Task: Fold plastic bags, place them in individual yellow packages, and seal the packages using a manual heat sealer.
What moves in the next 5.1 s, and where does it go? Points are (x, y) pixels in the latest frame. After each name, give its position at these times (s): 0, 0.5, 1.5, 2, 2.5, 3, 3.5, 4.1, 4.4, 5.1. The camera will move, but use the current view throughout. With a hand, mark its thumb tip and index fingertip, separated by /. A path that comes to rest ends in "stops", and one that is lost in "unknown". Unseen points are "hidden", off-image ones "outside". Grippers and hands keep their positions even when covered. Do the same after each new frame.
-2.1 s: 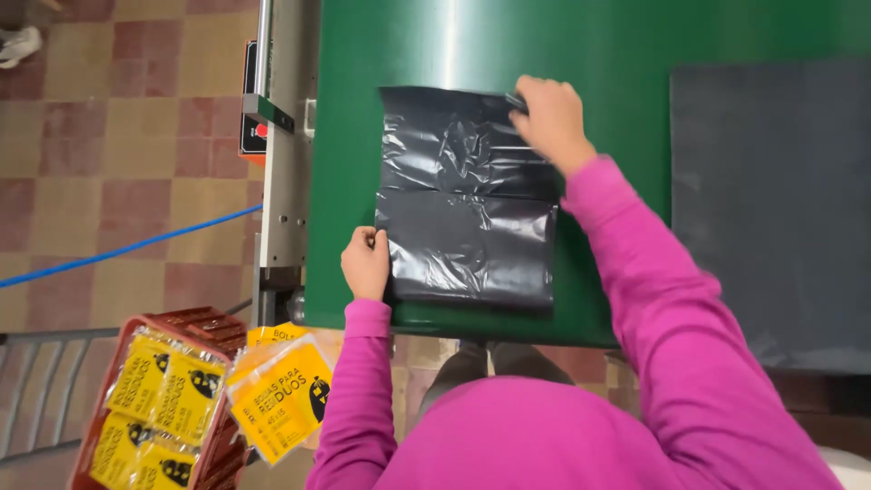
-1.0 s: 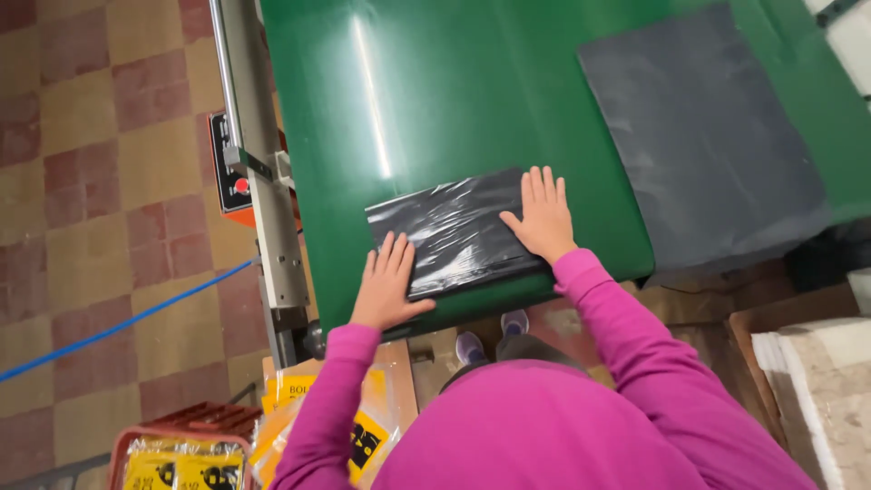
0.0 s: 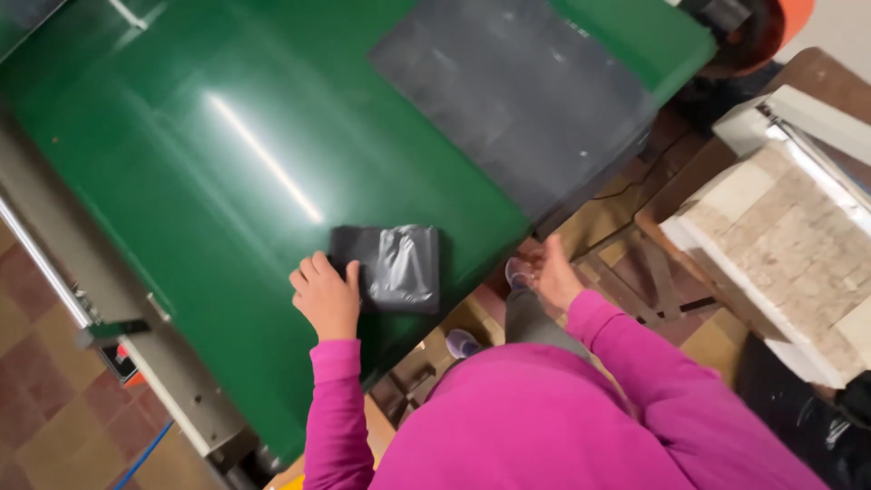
black plastic bag bundle: (514, 102) (518, 108) (476, 90) (522, 102) (528, 94) (528, 91) (552, 97) (537, 125) (498, 126) (504, 130)
left hand: (356, 263)/(321, 255) (586, 155)/(581, 117) (443, 124)/(438, 139) (441, 127)/(452, 132) (535, 100)/(515, 69) (523, 176)/(510, 159) (506, 62)/(505, 96) (500, 126)/(480, 118) (384, 394)/(382, 396) outside
right hand: (545, 231)/(511, 249) (639, 181)/(610, 177) outside (599, 30)/(594, 15) (507, 86)/(495, 53) (557, 119)/(544, 86) (599, 103)/(588, 96) (520, 104)/(511, 82) (494, 122)/(510, 121) (502, 148)/(505, 141)

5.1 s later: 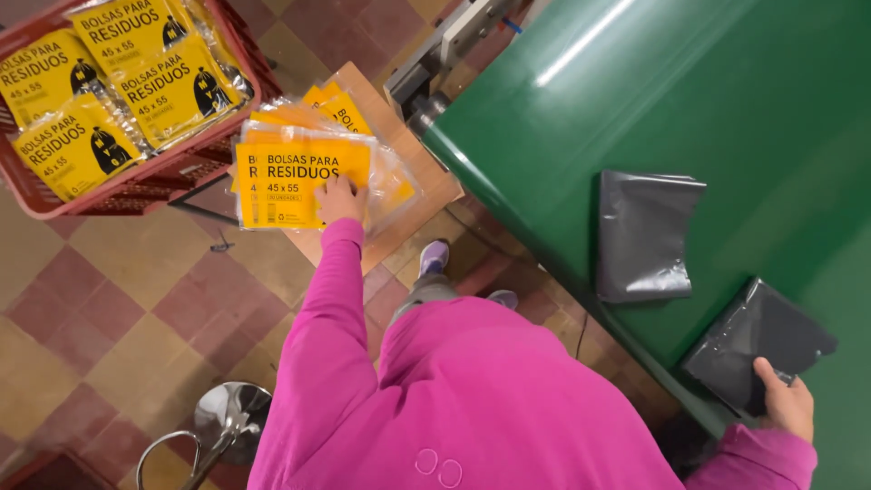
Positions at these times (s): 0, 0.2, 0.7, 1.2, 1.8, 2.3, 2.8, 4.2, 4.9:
black plastic bag bundle: (645, 237) (645, 237) (645, 237) (645, 237) (645, 237) (645, 237) (645, 237) (645, 245) (662, 327)
black plastic bag bundle: (755, 348) (755, 348) (745, 399) (743, 409) (712, 375) (724, 374) hidden hidden hidden
yellow printed package: (313, 181) (309, 189) (805, 238) (794, 269) (861, 302) (783, 301) outside (781, 336) (781, 336)
yellow printed package: hidden hidden (316, 183) (316, 183) (316, 183) (316, 183) (316, 183) (298, 184) (642, 153)
left hand: (364, 191)/(353, 189) (346, 185)/(341, 186) (781, 300)/(776, 292) (753, 328)/(755, 318) (798, 363)/(814, 346) (719, 323)/(719, 317) (856, 355)/(866, 338) (352, 185)/(337, 182) (641, 224)/(645, 216)
right hand: (763, 361)/(763, 360) (760, 359)/(761, 357) (774, 419)/(778, 403) (769, 432)/(770, 413) (759, 373)/(762, 367) (778, 378)/(767, 386) outside (669, 251)/(673, 251) (697, 340)/(692, 323)

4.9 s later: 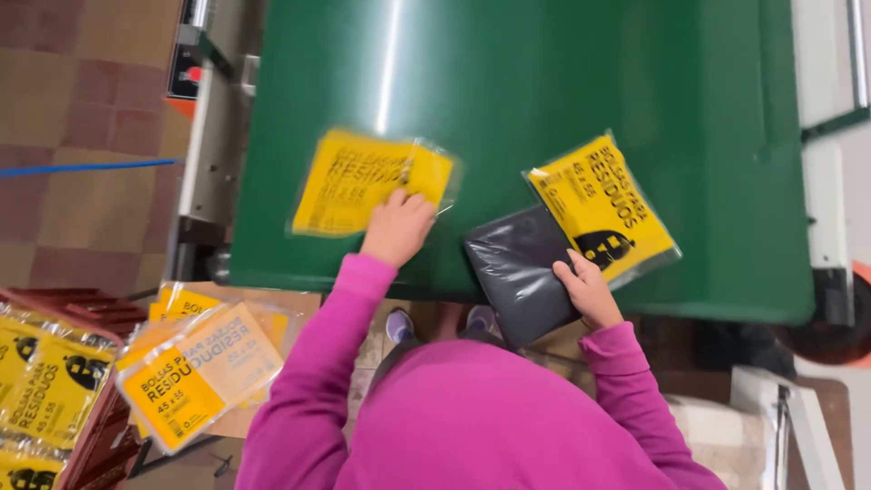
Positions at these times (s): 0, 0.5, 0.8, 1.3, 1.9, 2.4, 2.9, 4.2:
black plastic bag bundle: (528, 274) (510, 264) (472, 264) (463, 274) (468, 289) hidden hidden hidden
yellow printed package: (603, 211) (603, 211) (603, 211) (603, 211) (603, 211) (603, 211) (603, 211) (648, 371)
yellow printed package: (374, 184) (449, 145) (457, 145) (474, 150) (470, 215) (625, 158) (635, 195) (698, 377)
left hand: (431, 223)/(427, 216) (472, 214)/(464, 203) (483, 208)/(481, 199) (474, 228)/(473, 222) (422, 270)/(419, 267) (520, 186)/(517, 175) (658, 220)/(648, 174) (650, 357)/(672, 329)
right hand: (555, 264)/(547, 252) (539, 267)/(537, 259) (497, 256)/(503, 253) (492, 239)/(496, 237) (519, 263)/(521, 274) (683, 148)/(668, 159) (675, 237)/(673, 242) (759, 362)/(778, 360)

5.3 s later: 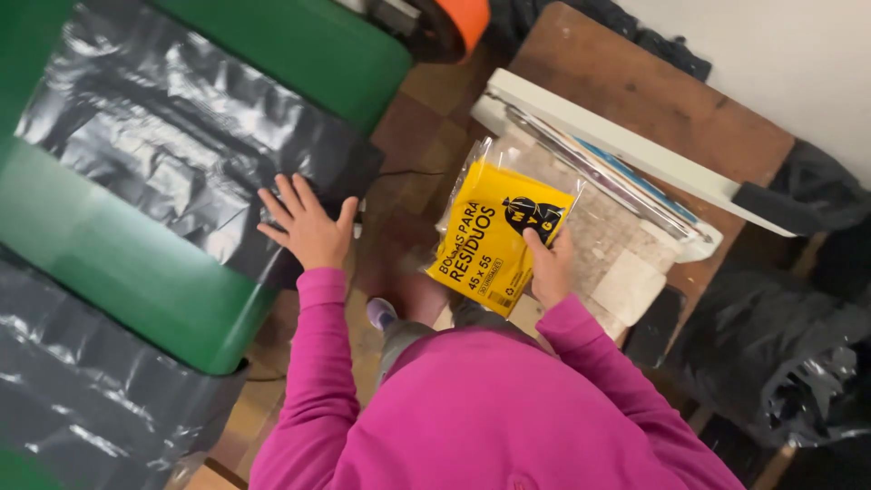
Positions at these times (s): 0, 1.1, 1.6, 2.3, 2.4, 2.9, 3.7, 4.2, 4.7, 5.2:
yellow printed package: (470, 211) (539, 207) (551, 194) (556, 182) (558, 183) (557, 182) (557, 182) (540, 178) (542, 181) (537, 184)
yellow printed package: (504, 234) (602, 252) (619, 248) (632, 236) (632, 237) (622, 242) stops
white heat sealer arm with black handle: (646, 161) (646, 161) (646, 161) (646, 161) (646, 161) (679, 144) (617, 155) (610, 156) stops
left hand: (353, 199)/(294, 177) (514, 149)/(508, 152) (523, 134)/(515, 136) (582, 203)/(584, 162) (583, 203)/(585, 163) (636, 270)/(652, 228) (653, 276)/(673, 234) (593, 195)/(590, 181) (570, 206)/(539, 159) (555, 213)/(516, 170)
right hand: (528, 230)/(539, 216) (669, 231)/(659, 233) (688, 222)/(687, 225) (587, 226)/(618, 192) (587, 224)/(619, 191) (709, 208)/(724, 195) (681, 180)/(696, 185) (666, 188)/(682, 183) stops

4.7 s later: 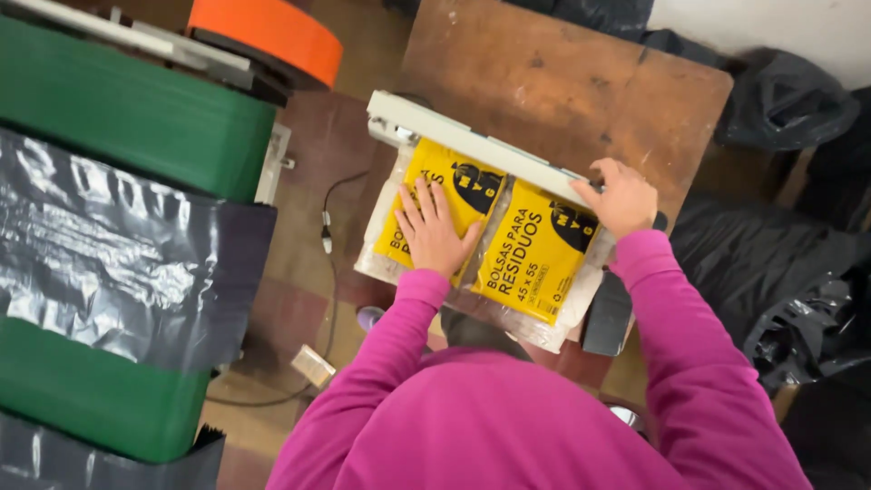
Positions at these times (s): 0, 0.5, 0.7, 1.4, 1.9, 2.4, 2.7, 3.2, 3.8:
yellow printed package: (438, 207) (440, 206) (439, 207) (439, 207) (439, 207) (443, 213) (447, 212) (448, 230) (340, 274)
yellow printed package: (538, 252) (538, 252) (538, 252) (537, 248) (536, 251) (536, 251) (536, 251) (543, 248) (434, 280)
white heat sealer arm with black handle: (510, 159) (506, 155) (509, 154) (513, 158) (514, 157) (520, 163) (528, 171) (537, 167) (537, 167)
left hand: (477, 223)/(432, 182) (464, 235)/(411, 198) (508, 239)/(475, 195) (569, 275)/(546, 217) (530, 273)/(515, 224) (450, 214)/(403, 181) (447, 217)/(401, 188) (435, 238)/(418, 227) (341, 318)/(332, 303)
right hand: (573, 185)/(593, 173) (575, 179)/(595, 170) (576, 177)/(596, 166) (576, 178)/(598, 168) (576, 178)/(596, 170) (579, 180)/(599, 174) (601, 178)/(615, 183) (579, 255)/(603, 247) (460, 279)/(445, 258)

